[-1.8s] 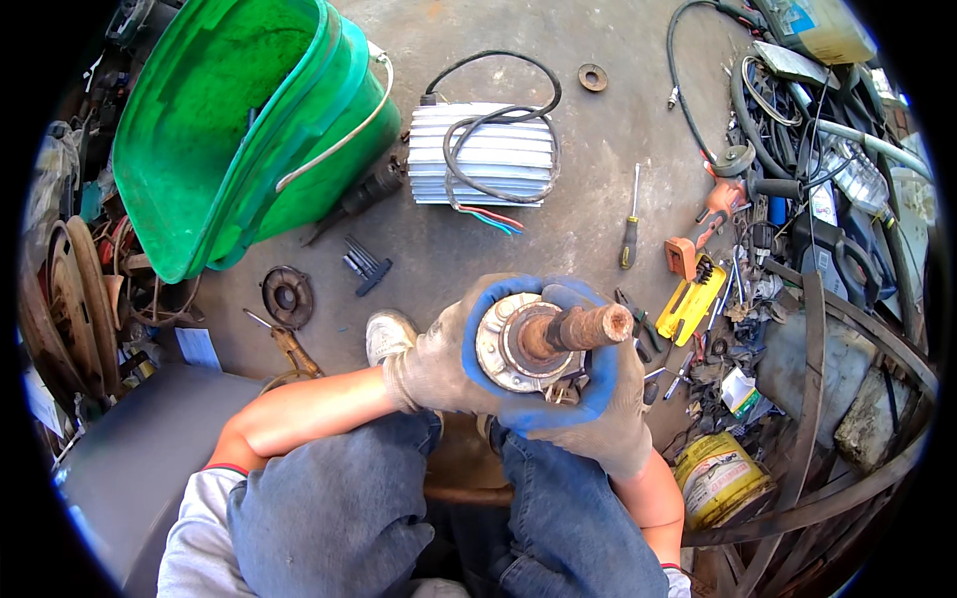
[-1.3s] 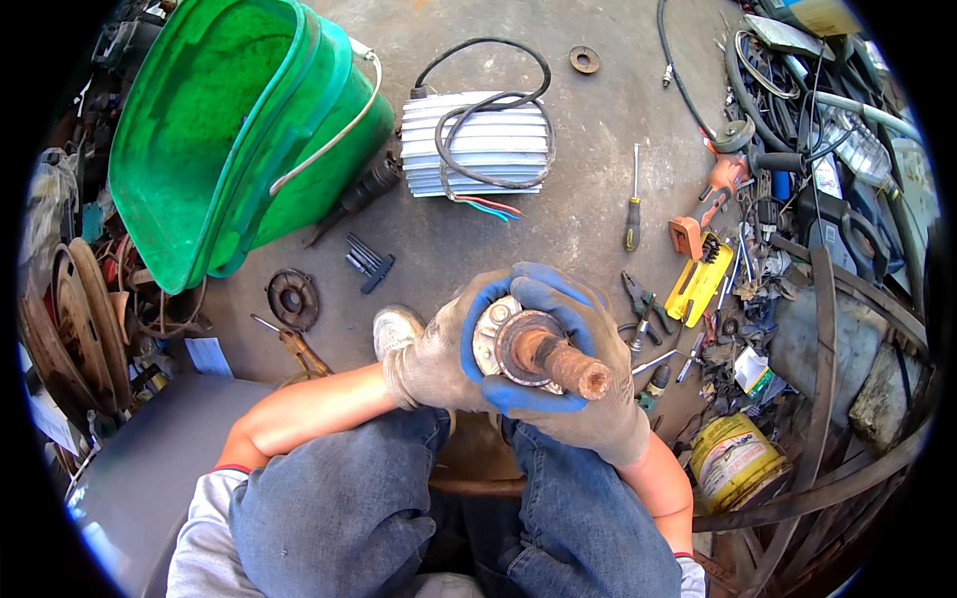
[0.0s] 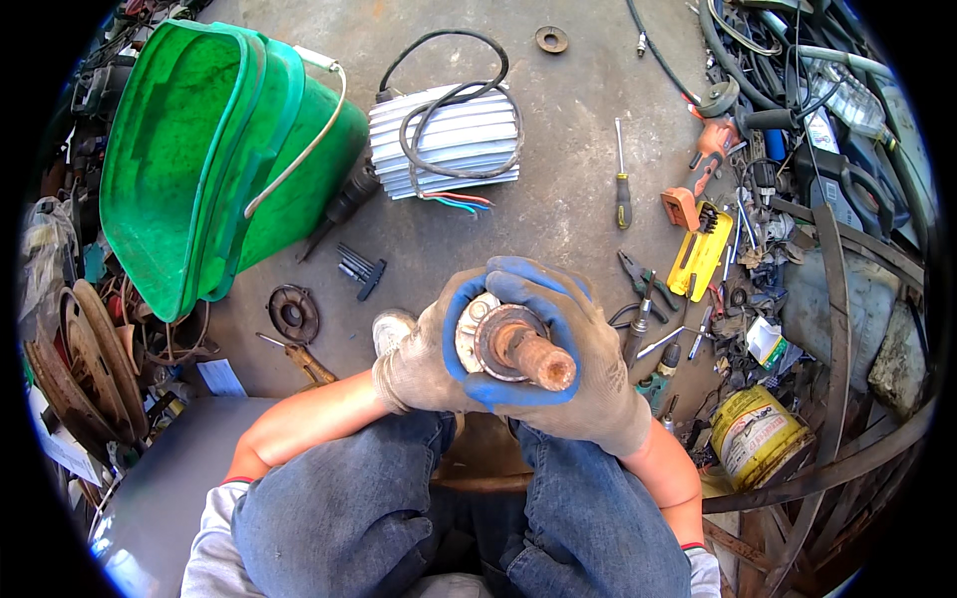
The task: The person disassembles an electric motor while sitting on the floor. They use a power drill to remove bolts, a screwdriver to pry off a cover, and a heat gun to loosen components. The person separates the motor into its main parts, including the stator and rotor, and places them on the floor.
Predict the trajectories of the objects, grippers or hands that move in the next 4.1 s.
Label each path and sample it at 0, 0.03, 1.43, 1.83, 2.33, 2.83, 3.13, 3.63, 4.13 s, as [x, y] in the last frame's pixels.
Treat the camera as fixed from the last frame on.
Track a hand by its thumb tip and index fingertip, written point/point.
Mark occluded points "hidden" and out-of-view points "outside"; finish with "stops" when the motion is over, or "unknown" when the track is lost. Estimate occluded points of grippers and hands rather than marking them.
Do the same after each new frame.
motor rotor with rusty shaft and end cover: [510, 341] [510, 341] [522, 342] [516, 322] [507, 299] [503, 298] [499, 297] [498, 284] [474, 303]
left hand: [513, 402]/[502, 281] [512, 402]/[502, 281] [516, 399]/[508, 279] [521, 383]/[506, 268] [515, 371]/[490, 263] [516, 373]/[498, 271] [509, 370]/[490, 270] [513, 345]/[482, 247] [487, 341]/[478, 250]
right hand: [483, 388]/[508, 276] [483, 388]/[508, 276] [495, 394]/[522, 279] [538, 397]/[577, 311] [509, 364]/[576, 238] [531, 311]/[568, 219] [555, 289]/[603, 206] [490, 345]/[519, 258] [479, 338]/[501, 280]

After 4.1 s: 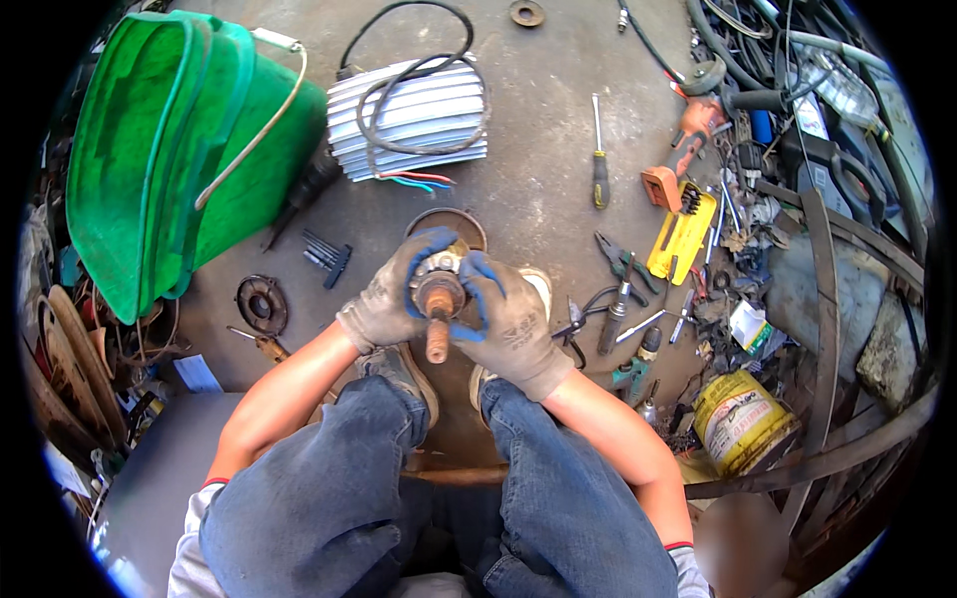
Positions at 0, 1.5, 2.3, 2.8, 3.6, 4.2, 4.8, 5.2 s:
screwdriver with black and yellow handle: [598, 155] [621, 254] [537, 339] [540, 334] [533, 349] stops
left hand: [455, 328]/[444, 232] [452, 333]/[440, 260] [459, 328]/[424, 262] [449, 328]/[419, 261] [456, 325]/[430, 254] [456, 328]/[432, 252] [446, 324]/[426, 253] [435, 334]/[442, 257]
right hand: [447, 326]/[468, 264] [589, 231]/[591, 225] [527, 339]/[522, 325] [498, 317]/[491, 296] [492, 339]/[488, 308] [492, 338]/[488, 301] [486, 331]/[488, 297] [485, 328]/[493, 304]

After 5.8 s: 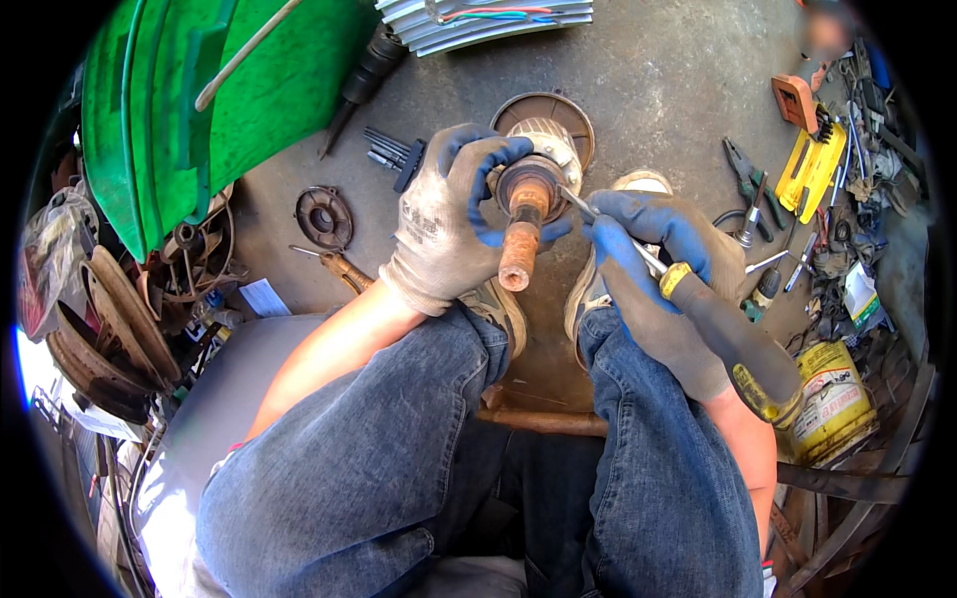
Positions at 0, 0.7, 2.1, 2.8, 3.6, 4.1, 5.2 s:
screwdriver with black and yellow handle: [677, 281] [674, 270] [751, 247] [694, 76] stops
left hand: [545, 234]/[515, 139] [540, 235]/[530, 138] [547, 236]/[500, 145] [459, 211]/[461, 122] [551, 238]/[536, 127] [552, 242]/[538, 123] [559, 237]/[541, 118]
right hand: [599, 249]/[611, 210] [592, 229]/[603, 200] [678, 204]/[669, 183] [658, 145]/[651, 131] [545, 239]/[546, 114] [550, 252]/[552, 121] [554, 252]/[570, 138]

